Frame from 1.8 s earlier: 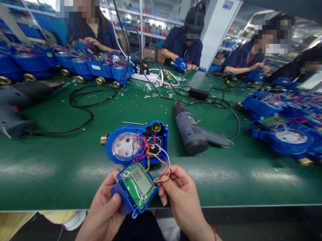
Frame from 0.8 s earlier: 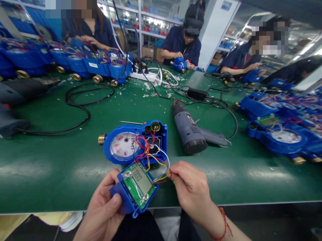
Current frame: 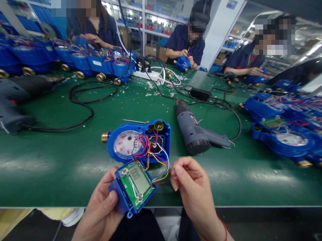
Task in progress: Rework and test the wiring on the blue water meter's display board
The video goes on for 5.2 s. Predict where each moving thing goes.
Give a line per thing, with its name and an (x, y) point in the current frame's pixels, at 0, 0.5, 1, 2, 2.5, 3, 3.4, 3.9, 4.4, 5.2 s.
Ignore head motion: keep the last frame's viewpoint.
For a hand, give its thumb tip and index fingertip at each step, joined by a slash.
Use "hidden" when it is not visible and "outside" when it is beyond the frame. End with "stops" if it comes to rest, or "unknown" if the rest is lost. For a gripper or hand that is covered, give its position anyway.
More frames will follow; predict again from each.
LCD display board in blue housing: (134, 185) (137, 186) (135, 185) (137, 185) (137, 185) (137, 185) (136, 185) (137, 185) (141, 185) (144, 185)
left hand: (122, 190)/(121, 175) (125, 192)/(122, 181) (121, 188)/(122, 169) (126, 192)/(125, 179) (123, 187)/(125, 172) (124, 190)/(124, 177) (120, 189)/(120, 174) (122, 189)/(122, 177) (128, 192)/(124, 180) unknown
right hand: (175, 165)/(174, 171) (160, 181)/(160, 183) (176, 172)/(174, 180) (164, 176)/(162, 181) (157, 175)/(156, 176) (159, 173)/(159, 180) (179, 164)/(178, 175) (164, 173)/(164, 178) (173, 169)/(169, 177) (168, 167)/(167, 167)

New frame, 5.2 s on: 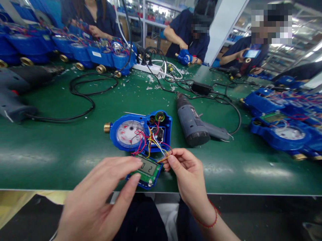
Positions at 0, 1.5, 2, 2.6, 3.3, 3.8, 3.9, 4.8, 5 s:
LCD display board in blue housing: (146, 171) (156, 180) (154, 181) (152, 182) (156, 180) (154, 179) (153, 180) (145, 172) (141, 174)
bundle of colored wires: (163, 153) (158, 147) (155, 147) (154, 150) (160, 148) (154, 148) (154, 148) (159, 150) (158, 152)
right hand: (168, 155)/(168, 156) (172, 154)/(169, 162) (173, 153)/(169, 161) (161, 159)/(160, 164) (170, 150)/(168, 155) (176, 151)/(170, 158) (176, 150)/(172, 156) (166, 155)/(163, 160) (163, 158)/(160, 164)

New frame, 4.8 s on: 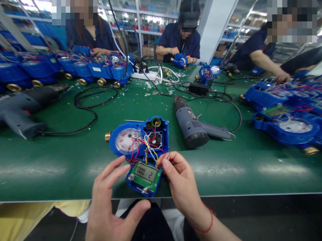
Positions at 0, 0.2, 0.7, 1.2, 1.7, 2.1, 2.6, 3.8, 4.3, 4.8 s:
LCD display board in blue housing: (144, 177) (141, 180) (140, 180) (141, 178) (139, 176) (141, 177) (146, 178) (146, 177) (150, 181) (151, 179)
right hand: (163, 159)/(162, 164) (162, 163)/(159, 168) (171, 158)/(169, 165) (154, 162)/(157, 165) (153, 165)/(156, 173) (154, 165)/(157, 170) (157, 161)/(157, 163) (158, 151)/(160, 158) (161, 165)/(163, 167) (159, 161)/(162, 163)

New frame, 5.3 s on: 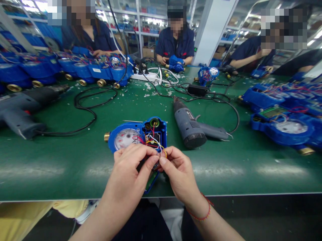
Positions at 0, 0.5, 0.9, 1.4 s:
LCD display board in blue housing: (150, 179) (152, 179) (151, 180) (137, 176)
left hand: (156, 155)/(158, 161) (155, 154)/(157, 161) (154, 155)/(156, 162) (135, 196)/(113, 170)

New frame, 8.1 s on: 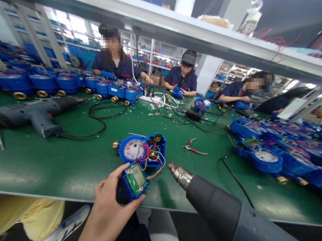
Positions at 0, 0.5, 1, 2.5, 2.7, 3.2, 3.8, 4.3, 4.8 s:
LCD display board in blue housing: (134, 181) (133, 181) (134, 181) (146, 185) (147, 184) (146, 185) (148, 187) stops
gray heat gun: (221, 208) (204, 171) (203, 169) stops
left hand: (136, 189)/(128, 166) (139, 190)/(126, 166) (138, 190)/(126, 166) (148, 171)/(150, 174) (148, 171)/(149, 175) (146, 169)/(146, 172) (154, 174)/(154, 171) (151, 173)/(151, 177) (149, 174)/(150, 178)
right hand: (166, 163)/(161, 160) (223, 171)/(208, 160) (164, 170)/(156, 169) (152, 172)/(153, 171) (154, 170)/(154, 175) (156, 172)/(156, 174) (155, 171)/(154, 174) (153, 172)/(153, 170) (156, 174)/(155, 179)

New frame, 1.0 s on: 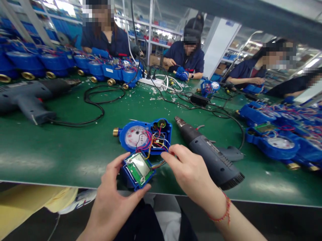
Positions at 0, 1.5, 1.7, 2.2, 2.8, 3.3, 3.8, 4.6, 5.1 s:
LCD display board in blue housing: (138, 170) (151, 174) (152, 174) (151, 174) (153, 176) stops
left hand: (143, 178)/(128, 155) (153, 160)/(154, 163) (153, 160)/(154, 164) (150, 158)/(150, 160) (159, 163)/(159, 159) (156, 162)/(156, 165) (154, 163)/(155, 167) stops
right hand: (171, 159)/(161, 158) (157, 161)/(158, 159) (159, 159)/(160, 164) (162, 162)/(162, 163) (160, 160)/(160, 163) (158, 161)/(158, 159) (161, 162)/(160, 168) (162, 160)/(163, 167) (172, 151)/(171, 164)

